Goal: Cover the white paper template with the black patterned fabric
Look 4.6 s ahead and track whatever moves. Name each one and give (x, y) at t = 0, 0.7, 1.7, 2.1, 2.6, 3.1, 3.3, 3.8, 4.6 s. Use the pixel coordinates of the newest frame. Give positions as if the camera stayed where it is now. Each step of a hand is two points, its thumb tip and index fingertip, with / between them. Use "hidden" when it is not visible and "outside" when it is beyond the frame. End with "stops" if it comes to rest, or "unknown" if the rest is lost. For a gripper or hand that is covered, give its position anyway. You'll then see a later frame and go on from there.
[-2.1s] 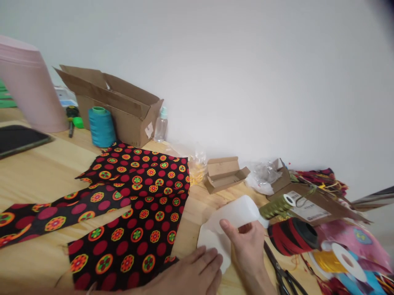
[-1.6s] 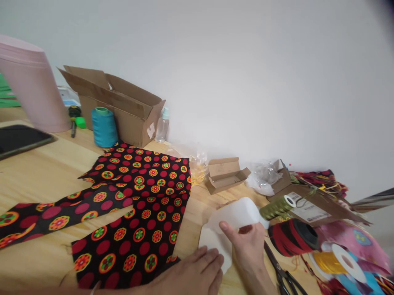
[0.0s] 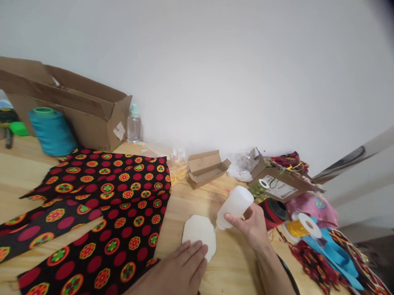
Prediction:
white glue bottle with yellow label: (235, 206) (236, 205) (239, 202) (239, 203) (239, 209) (240, 208) (238, 211) (240, 203) (213, 199)
white paper template: (199, 236) (200, 235) (198, 225) stops
left hand: (204, 277)/(206, 260) (200, 277)/(206, 261) (194, 257)/(199, 244) (196, 258)/(200, 244) (198, 259)/(200, 242) (199, 260)/(200, 243) (198, 261)/(200, 243) (197, 261)/(200, 243) (200, 271)/(202, 250)
right hand: (224, 211)/(228, 208) (227, 210)/(230, 206) (227, 205)/(232, 201) (229, 205)/(233, 199) (228, 211)/(232, 207) (229, 215)/(233, 211) (229, 217)/(232, 213) (229, 206)/(233, 198) (199, 203)/(205, 199)

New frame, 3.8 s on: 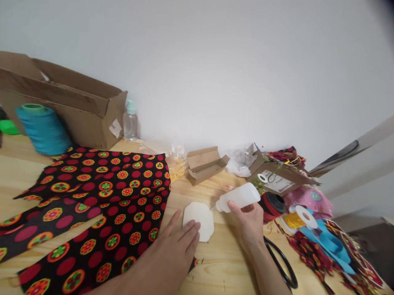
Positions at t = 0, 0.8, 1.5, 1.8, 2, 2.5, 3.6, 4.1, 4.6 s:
white glue bottle with yellow label: (239, 197) (213, 195) (211, 196) (209, 199) (210, 199) (222, 194) (239, 221) stops
left hand: (198, 255)/(201, 238) (202, 264)/(203, 245) (201, 260)/(202, 243) (201, 261)/(203, 244) (200, 262)/(202, 244) (203, 267)/(206, 248) (192, 257)/(196, 248) (188, 247)/(193, 250) (188, 244)/(198, 236)
right hand: (229, 201)/(232, 194) (199, 199)/(205, 195) (197, 203)/(203, 200) (196, 207)/(203, 204) (196, 207)/(202, 203) (213, 198)/(216, 193) (225, 225)/(228, 221) (230, 221)/(234, 218) (227, 225)/(230, 219)

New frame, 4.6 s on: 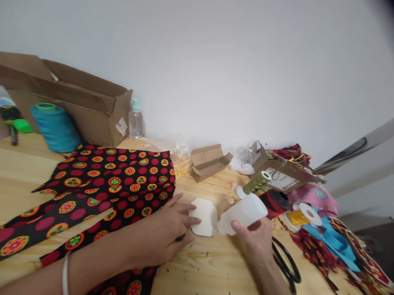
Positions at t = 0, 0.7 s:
white glue bottle with yellow label: (243, 214) (232, 216)
right hand: (231, 219)/(234, 214) (221, 224)/(222, 212)

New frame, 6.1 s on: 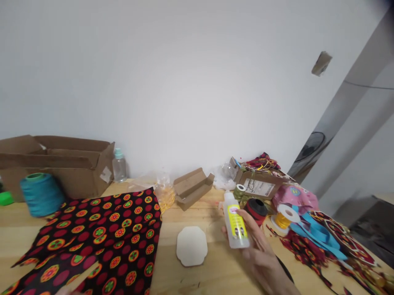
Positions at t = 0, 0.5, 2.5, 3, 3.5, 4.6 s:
white glue bottle with yellow label: (236, 223) (219, 206) (224, 206) stops
small piece of black patterned fabric: hidden hidden outside outside outside (186, 279)
right hand: (246, 248)/(240, 211) (216, 211)/(225, 197) outside/(191, 282) outside/(188, 274) (199, 293)/outside (203, 248)/(200, 257)

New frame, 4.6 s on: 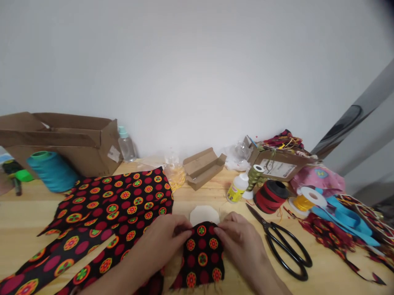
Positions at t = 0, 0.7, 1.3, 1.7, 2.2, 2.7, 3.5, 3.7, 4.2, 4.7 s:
small piece of black patterned fabric: (201, 256) (203, 230) (205, 229) (205, 230) (205, 229) (205, 229) (206, 226) (206, 226) (209, 224) (205, 225)
left hand: (192, 230)/(195, 237) (193, 208)/(195, 212) (196, 208)/(195, 213) (194, 206)/(193, 211) (198, 208)/(200, 207) (202, 204)/(199, 208) (204, 239)/(208, 217) (204, 238)/(208, 216) (200, 244)/(209, 216) (199, 264)/(217, 229)
right hand: (216, 227)/(214, 235) (218, 209)/(220, 215) (219, 208)/(221, 214) (218, 208)/(218, 212) (218, 206)/(217, 206) (210, 206)/(211, 207) (209, 228)/(206, 212) (209, 227)/(206, 212) (226, 216)/(217, 205) (217, 235)/(208, 214)

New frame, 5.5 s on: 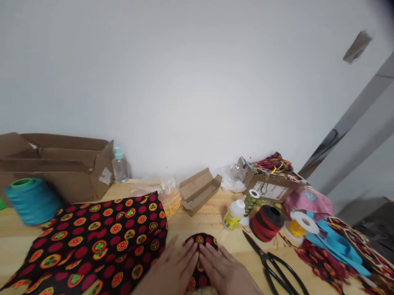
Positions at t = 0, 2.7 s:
right hand: (208, 279)/(198, 255) (193, 249)/(184, 225)

